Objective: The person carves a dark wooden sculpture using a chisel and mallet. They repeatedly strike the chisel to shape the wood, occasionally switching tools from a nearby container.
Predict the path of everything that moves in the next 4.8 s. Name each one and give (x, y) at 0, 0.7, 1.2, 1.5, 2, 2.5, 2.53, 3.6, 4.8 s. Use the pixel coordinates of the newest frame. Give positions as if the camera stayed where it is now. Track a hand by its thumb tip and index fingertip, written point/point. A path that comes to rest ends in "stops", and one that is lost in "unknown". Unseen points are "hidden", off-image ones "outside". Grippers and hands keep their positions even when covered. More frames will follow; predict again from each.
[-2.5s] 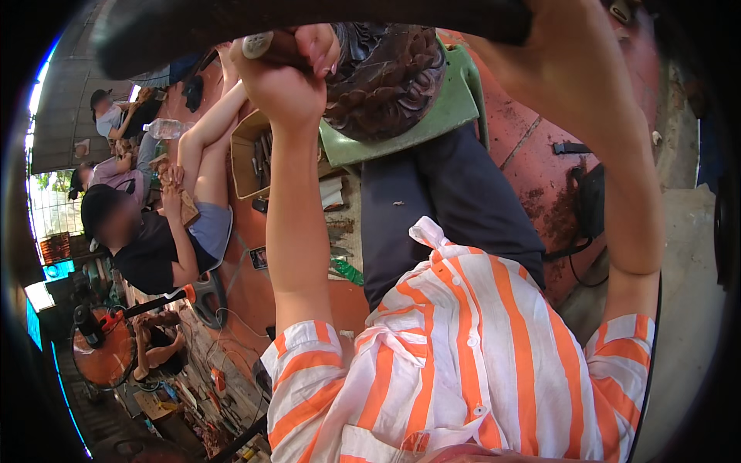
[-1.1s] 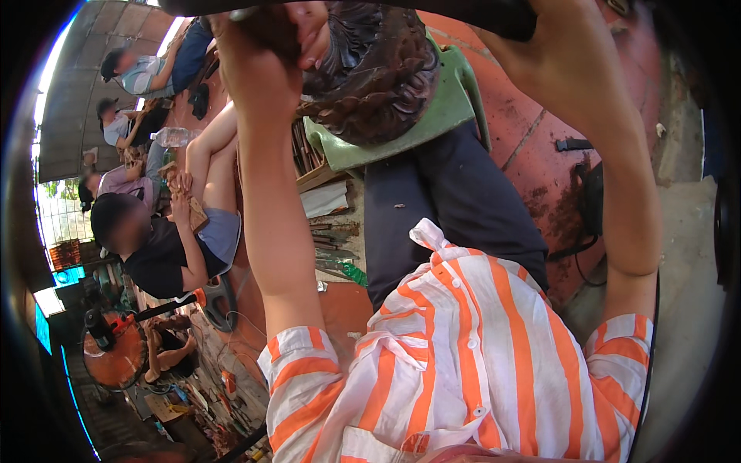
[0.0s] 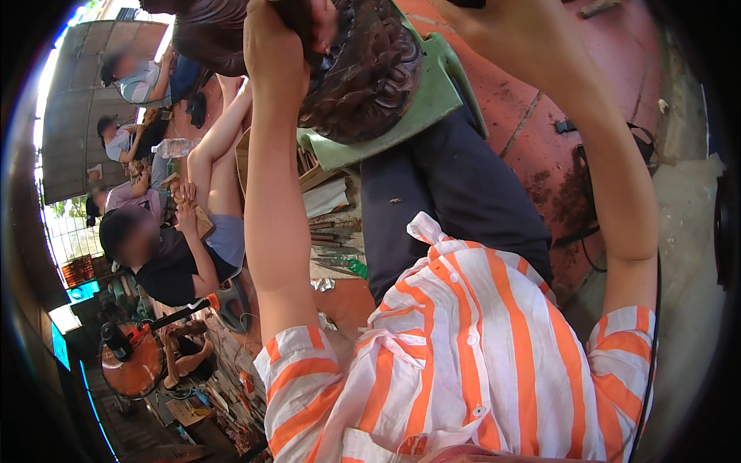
wooden-handled chisel: (296, 16) (215, 49) (274, 43) (284, 41) (307, 57) (257, 49) (240, 59) (396, 106) (402, 120)
long dark wooden mallet: (463, 2) (480, 1) (460, 3) (463, 4) (334, 18) (343, 9) (347, 10) (554, 84) (548, 165)
left hand: outside/(307, 16) (175, 23)/(201, 53) (224, 16)/(272, 48) (242, 12)/(283, 44) (259, 6)/(305, 36) (220, 22)/(254, 61) (199, 30)/(233, 66) (430, 100)/(419, 116) (433, 110)/(423, 116)
right hand: outside outside (457, 8)/outside (464, 3)/outside (460, 14)/outside (459, 7)/outside (461, 7)/outside (519, 141)/(531, 110) (516, 114)/(524, 128)

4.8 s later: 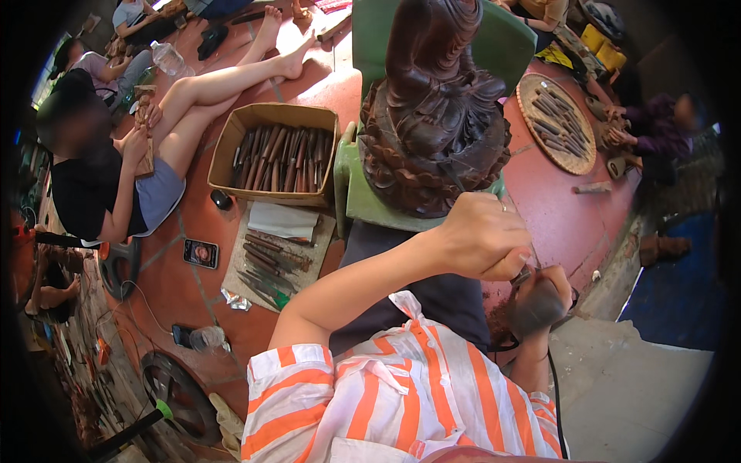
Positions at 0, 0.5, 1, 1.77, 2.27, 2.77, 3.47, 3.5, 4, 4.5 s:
wooden-handled chisel: (492, 241) (490, 232) (491, 232) (493, 229) (492, 230) (490, 231) (487, 235) (487, 235) (488, 232) (513, 235)
long dark wooden mallet: (540, 306) (572, 311) (572, 306) (582, 315) (556, 323) (561, 335) (537, 317) (515, 302) (525, 302) (579, 311)
left hand: (526, 254)/(507, 248) (519, 245)/(504, 242) (533, 258)/(507, 252) (535, 250)/(513, 247) (532, 249)/(509, 247) (525, 254)/(505, 250) (517, 255)/(499, 248) (517, 255)/(498, 249) (521, 246)/(496, 243) (547, 278)/(529, 268)
right hand: (534, 265)/(539, 278) (536, 265)/(554, 272) (534, 267)/(552, 269) (541, 268)/(560, 272) (536, 267)/(546, 281) (535, 262)/(547, 271) (526, 259)/(537, 264) (525, 257)/(536, 262) (526, 258)/(537, 267) (538, 267)/(553, 277)

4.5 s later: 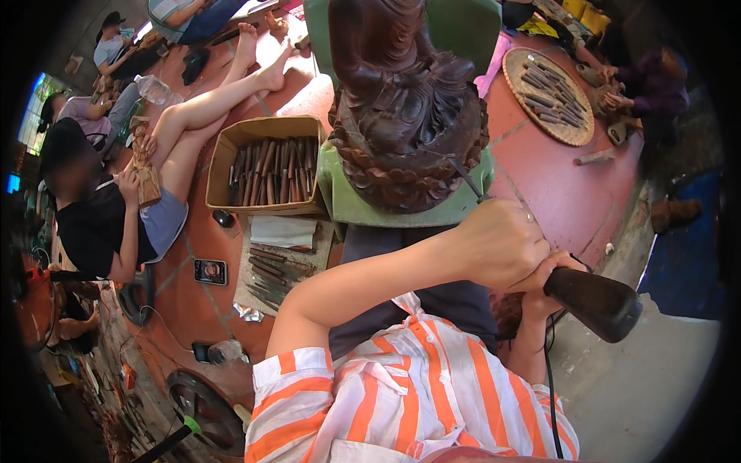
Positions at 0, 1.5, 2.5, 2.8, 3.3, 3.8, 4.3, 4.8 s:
wooden-handled chisel: (500, 222) (463, 203) (458, 226) (436, 239) (426, 238) (439, 227) (415, 250) (383, 237)
long dark wooden mallet: (582, 295) (556, 268) (539, 310) (519, 327) (489, 288) (493, 333) (480, 342) (453, 318)
left hand: (542, 264)/(521, 256) (526, 259)/(494, 250) (478, 223)/(465, 232) (465, 249)/(449, 247) (433, 264)/(440, 253) (466, 253)/(448, 247) (429, 284)/(430, 274) (378, 245)/(392, 248)
right hand: (534, 252)/(551, 262) (508, 248)/(523, 248) (531, 249)/(543, 258) (526, 243)/(535, 252) (524, 255)/(525, 273) (519, 280)/(533, 285) (510, 282)/(524, 290) (497, 288)/(496, 292)

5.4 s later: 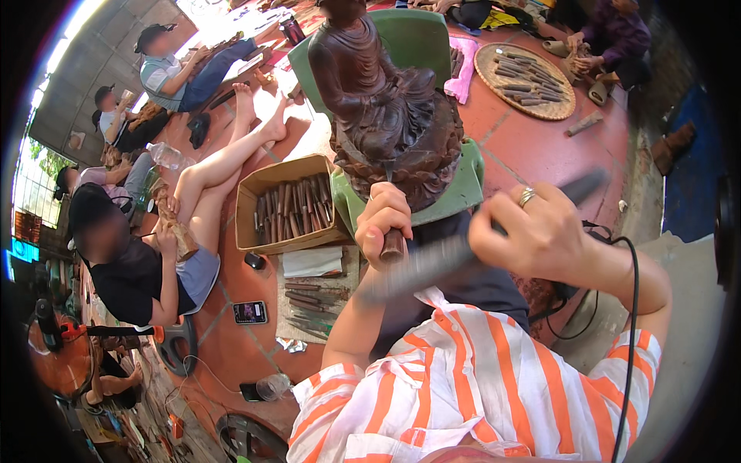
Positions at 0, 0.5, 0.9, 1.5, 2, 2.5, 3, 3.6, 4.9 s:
wooden-handled chisel: (391, 222) (484, 292) (327, 138) (365, 135) (360, 136) (363, 141) (349, 122) (334, 102) hidden
long dark wooden mallet: (469, 247) (524, 218) (601, 120) (544, 134) (502, 134) (471, 136) (446, 149) (514, 126) (437, 147)
left hand: (376, 227)/(406, 230) (498, 337)/(498, 289) (232, 134)/(343, 98) (317, 97)/(373, 138) (311, 104)/(368, 135) (307, 115)/(351, 105) (376, 138)/(358, 108) (304, 61)/(309, 93) (341, 146)/(359, 134)
right hand: (494, 225)/(495, 222) (566, 212)/(567, 191) (548, 172)/(564, 148) (535, 182)/(541, 132) (522, 189)/(534, 125) (517, 187)/(516, 134) (520, 176)/(522, 149) (537, 144)/(527, 83) (516, 173)/(514, 143)

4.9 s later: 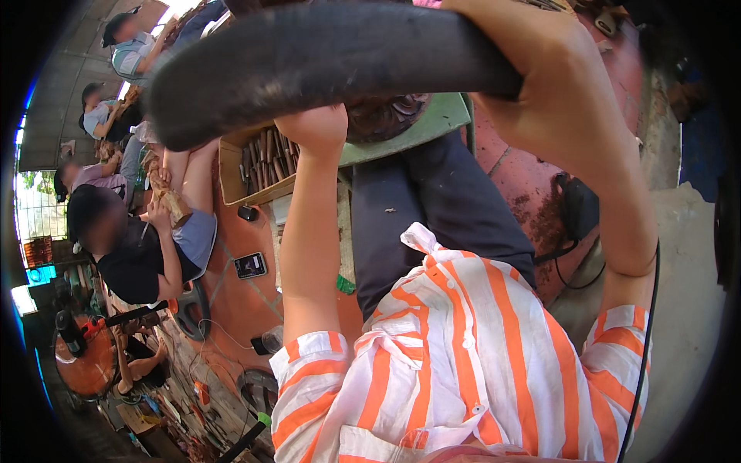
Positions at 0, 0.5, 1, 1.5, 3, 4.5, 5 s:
wooden-handled chisel: hidden hidden (264, 51) (285, 88) (270, 77) (329, 40) (287, 53)
long dark wooden mallet: (365, 52) (394, 43) (411, 18) (393, 27) (395, 25) (425, 9) (428, 13)
left hand: (269, 79)/(297, 61) (312, 52)/(318, 55) (223, 16)/(259, 39) (203, 73)/(259, 58) (197, 37)/(252, 25) outside/(326, 30) (227, 19)/(293, 44)
right hand: (490, 76)/(475, 32) (498, 65)/(488, 26) (523, 63)/(502, 9) (518, 73)/(496, 8) (518, 69)/(508, 26) (524, 60)/(526, 30) (526, 70)/(535, 38)

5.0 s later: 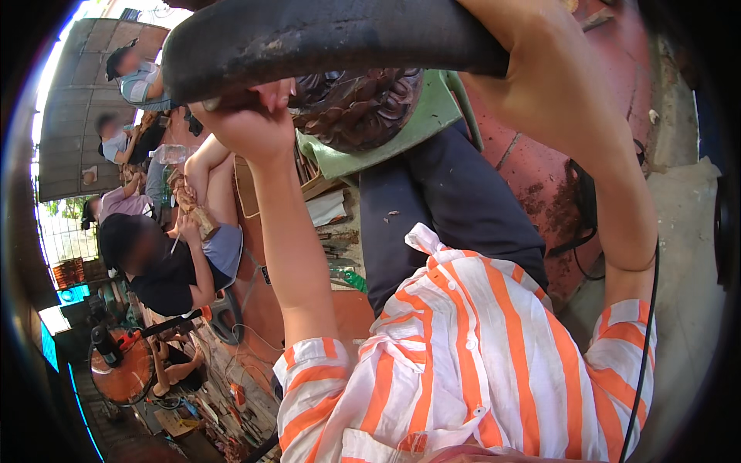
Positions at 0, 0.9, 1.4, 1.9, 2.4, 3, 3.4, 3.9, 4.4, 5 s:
wooden-handled chisel: (245, 100) hidden hidden (306, 91) (250, 77) (312, 76) (323, 68) (269, 42) (201, 141) (256, 105)
long dark wooden mallet: (353, 31) (348, 51) (334, 59) (359, 44) (358, 16) (381, 28) (375, 24) (371, 8) (506, 40) (469, 15)
left hand: (186, 84)/(249, 90) (204, 95)/(251, 66) (281, 81)/(266, 67) (270, 64)/(296, 65) (215, 41)/(241, 74) (277, 24)/(325, 37) (308, 22)/(344, 49) (250, 6)/(279, 43) (127, 196)/(153, 111) (198, 109)/(250, 94)
right hand: (478, 60)/(474, 23) (468, 80)/(458, 37) (451, 75)/(439, 32) (445, 54)/(436, 18) (475, 53)/(469, 16) (487, 71)/(481, 34) (484, 65)/(478, 23) (486, 40)/(463, 7) (523, 109)/(525, 60) (437, 33)/outside

